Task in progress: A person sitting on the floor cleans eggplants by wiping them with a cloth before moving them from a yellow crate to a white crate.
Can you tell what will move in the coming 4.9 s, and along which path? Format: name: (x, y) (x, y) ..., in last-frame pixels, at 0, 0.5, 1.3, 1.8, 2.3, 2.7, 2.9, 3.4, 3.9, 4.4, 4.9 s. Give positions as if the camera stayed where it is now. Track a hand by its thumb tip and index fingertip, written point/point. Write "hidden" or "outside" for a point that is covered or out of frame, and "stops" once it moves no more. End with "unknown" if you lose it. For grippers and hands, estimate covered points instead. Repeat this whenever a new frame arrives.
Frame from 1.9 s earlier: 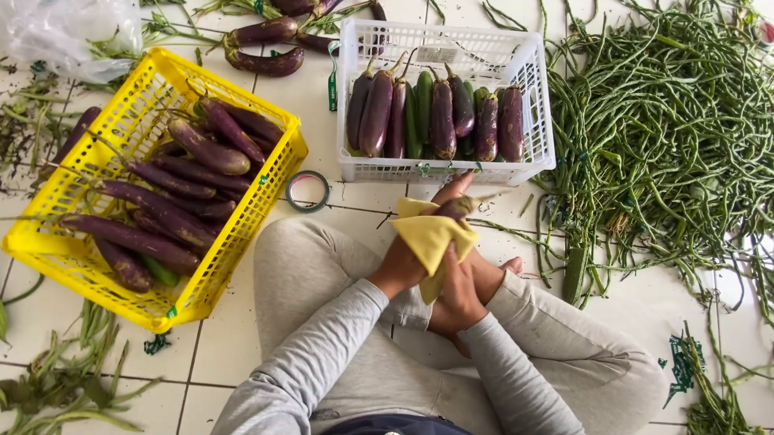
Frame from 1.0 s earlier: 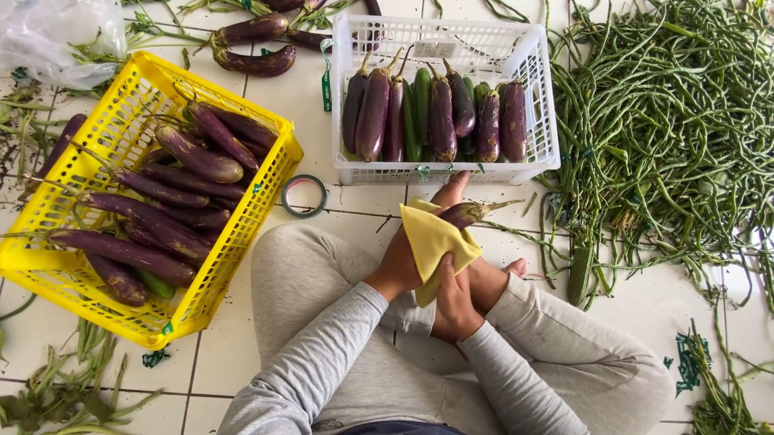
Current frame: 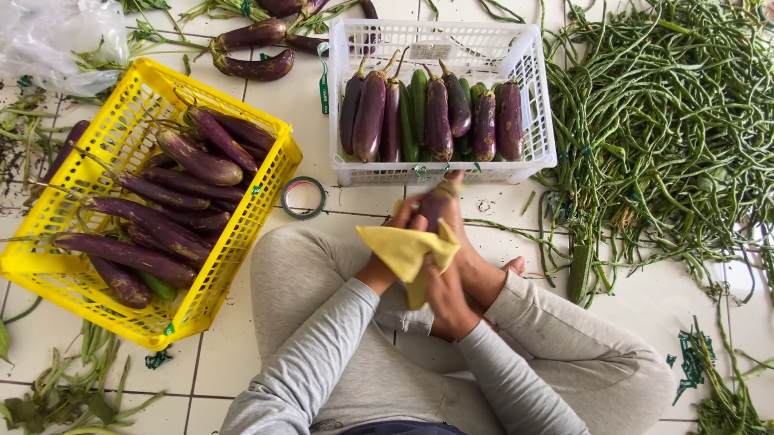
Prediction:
purple eggplant: (433, 210) (405, 200) (451, 256) (477, 399) (433, 421) outside outside outside (474, 394) (508, 409) (506, 417)
yellow cloth: (410, 251) (394, 251) (431, 281) (494, 341) (472, 384) (540, 368) outside outside outside outside outside
left hand: (422, 219)/(426, 195) (363, 191)/(394, 175) (461, 269)/(458, 209) (508, 412)/(504, 342) outside/(433, 390) outside outside/(509, 415) outside/(482, 422) (471, 424)/(468, 370) outside/(499, 386) outside/(494, 402)
right hand: (420, 220)/(424, 200) (406, 271)/(404, 248) (452, 270)/(443, 260) (497, 330)/(477, 301) (490, 360)/(468, 340) (615, 429)/(598, 366) outside/(574, 402) outside/(476, 432) outside/(508, 431) outside/(507, 417) outside/(505, 429)

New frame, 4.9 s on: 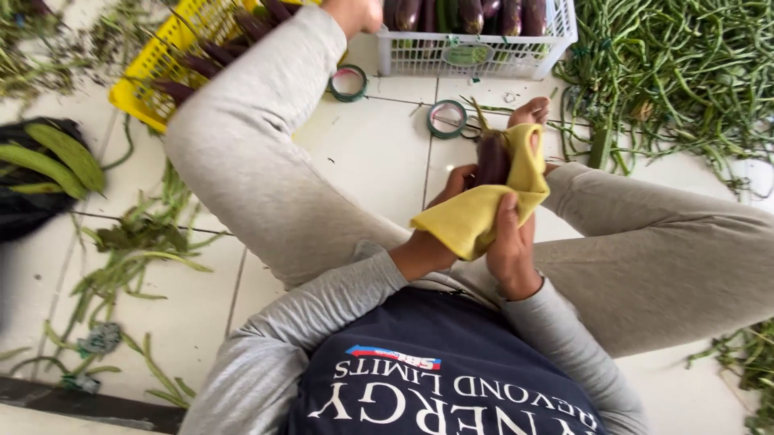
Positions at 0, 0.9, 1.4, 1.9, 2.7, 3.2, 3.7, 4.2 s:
purple eggplant: (491, 167) (419, 94) (427, 110) (411, 91) (428, 96) (421, 92) (398, 89) (466, 112)
yellow cloth: (486, 205) (399, 183) (413, 167) (404, 158) (410, 165) (404, 164) (386, 160) (431, 174)
left hand: (502, 219)/(484, 164) (417, 92)/(422, 79) (425, 99)/(429, 93) (394, 86)/(351, 85) (427, 102)/(435, 90) (429, 94)/(427, 81) (364, 76)/(352, 84) (462, 128)/(461, 102)
right hand: (517, 192)/(491, 189) (420, 172)/(422, 147) (420, 141)/(418, 152) (426, 142)/(417, 149) (431, 147)/(426, 136) (421, 148)/(417, 137) (397, 144)/(415, 105) (472, 129)/(448, 142)

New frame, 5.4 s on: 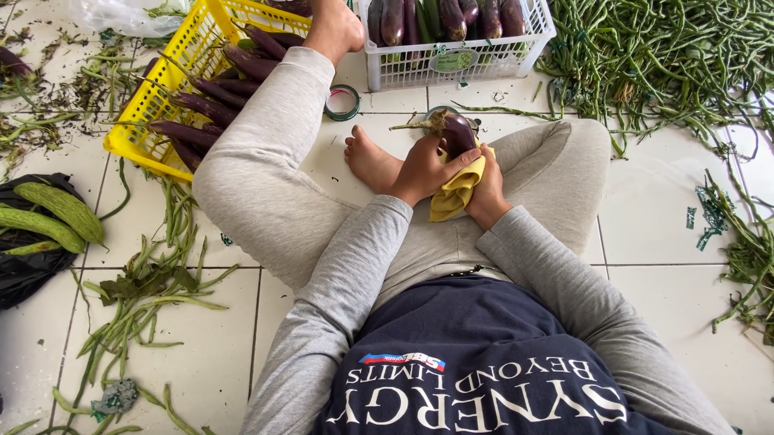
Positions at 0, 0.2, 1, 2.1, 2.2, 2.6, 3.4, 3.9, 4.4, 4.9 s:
purple eggplant: (456, 137) (445, 129) (418, 131) (452, 135) (448, 134) (416, 130) (445, 137) (439, 134) (401, 122) (454, 137)
yellow cloth: (456, 188) (448, 192) (440, 161) (455, 176) (453, 172) (433, 171) (450, 176) (442, 179) (430, 188) (459, 183)
left hand: (479, 154)/(464, 147) (468, 137)/(451, 115) (406, 113)/(422, 119) (450, 130)/(453, 138) (445, 126)/(449, 136) (369, 108)/(382, 115) (441, 128)/(444, 140) (433, 123)/(439, 135) (383, 100)/(387, 98) (476, 138)/(461, 124)
right hand: (486, 146)/(465, 149) (470, 152)/(454, 156) (447, 167)/(435, 184) (468, 149)/(445, 164) (462, 155)/(444, 170) (424, 185)/(410, 161) (460, 152)/(445, 164) (452, 149)/(436, 170) (443, 161)/(432, 175) (491, 136)/(464, 135)

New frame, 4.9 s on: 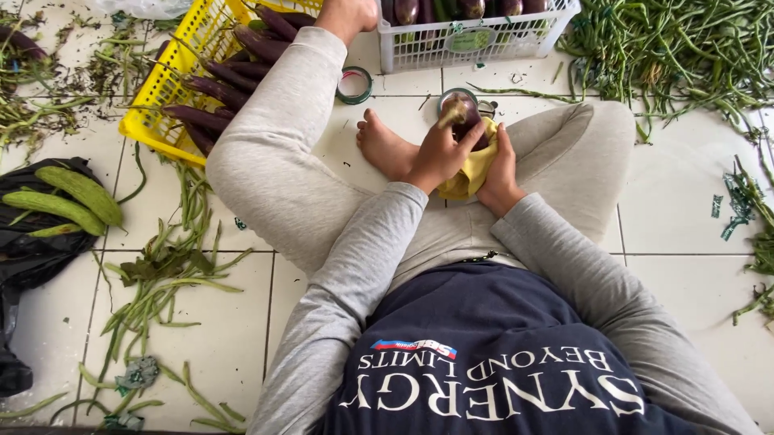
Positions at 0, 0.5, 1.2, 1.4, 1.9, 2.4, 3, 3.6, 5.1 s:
purple eggplant: (466, 122) (469, 129) (463, 121) (464, 126) (475, 127) (470, 121) (469, 122) (499, 81) (481, 42)
yellow cloth: (469, 170) (463, 182) (482, 152) (487, 148) (498, 141) (531, 104) (526, 99) (509, 154) (490, 63)
left hand: (489, 124)/(473, 108) (484, 123)/(470, 103) (492, 127)/(467, 109) (490, 135)/(467, 112) (498, 150)/(487, 119) (490, 132)/(479, 116) (489, 139)/(478, 115) (510, 88)/(503, 78) (485, 44)/(484, 41)
right hand: (504, 121)/(475, 120) (488, 125)/(473, 133) (519, 120)/(487, 116) (517, 120)/(494, 111) (542, 122)/(512, 112) (530, 123)/(515, 129) (517, 122)/(505, 119) (545, 92)/(522, 110) (490, 59)/(503, 40)

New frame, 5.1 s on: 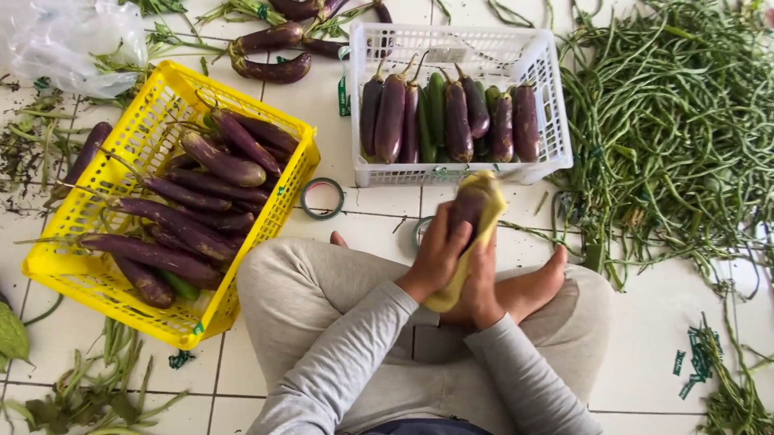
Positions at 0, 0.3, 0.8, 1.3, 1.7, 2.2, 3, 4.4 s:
purple eggplant: (466, 214) (428, 196) (425, 208) (416, 198) (422, 212) (463, 220) (439, 209) (454, 213)
yellow cloth: (474, 236) (442, 258) (446, 245) (433, 249) (449, 224) (495, 222) (466, 254) (439, 230)
left hand: (470, 224)/(469, 207) (429, 193)/(429, 181) (423, 206)/(424, 191) (409, 197)/(418, 188) (415, 200)/(427, 193) (476, 230)/(460, 205) (462, 217)/(451, 197) (433, 223)/(441, 219)
right hand: (475, 241)/(489, 203) (456, 250)/(439, 240) (469, 263)/(443, 228) (424, 290)/(429, 239) (429, 272)/(441, 230) (511, 217)/(501, 219) (480, 217)/(465, 225) (468, 223)/(448, 223)

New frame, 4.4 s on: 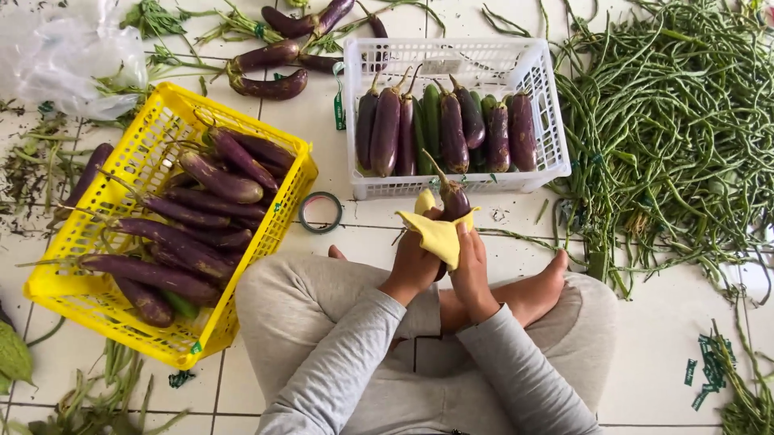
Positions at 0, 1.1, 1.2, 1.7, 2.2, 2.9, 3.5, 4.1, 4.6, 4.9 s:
purple eggplant: (452, 215) (421, 210) (426, 207) (388, 179) (388, 171) (414, 198) (383, 204) (392, 210) stops
yellow cloth: (438, 233) (447, 210) (450, 214) (458, 198) (415, 205) (432, 212) (474, 218) (513, 221) (506, 216) (507, 217)
left hand: (432, 226)/(440, 222) (406, 202)/(419, 206) (411, 203)/(423, 205) (370, 175)/(391, 178) (373, 176)/(389, 169) (400, 199)/(417, 201) (362, 194)/(383, 198) (373, 196)/(394, 202) stops
right hand: (467, 225)/(447, 226) (469, 212)/(456, 188) (436, 225)/(442, 203) (478, 207)/(498, 185) (396, 239)/(429, 193) (415, 246)/(440, 207) (477, 210)/(483, 192) (536, 209)/(547, 196) (523, 204)/(533, 192) (521, 208)/(527, 197)

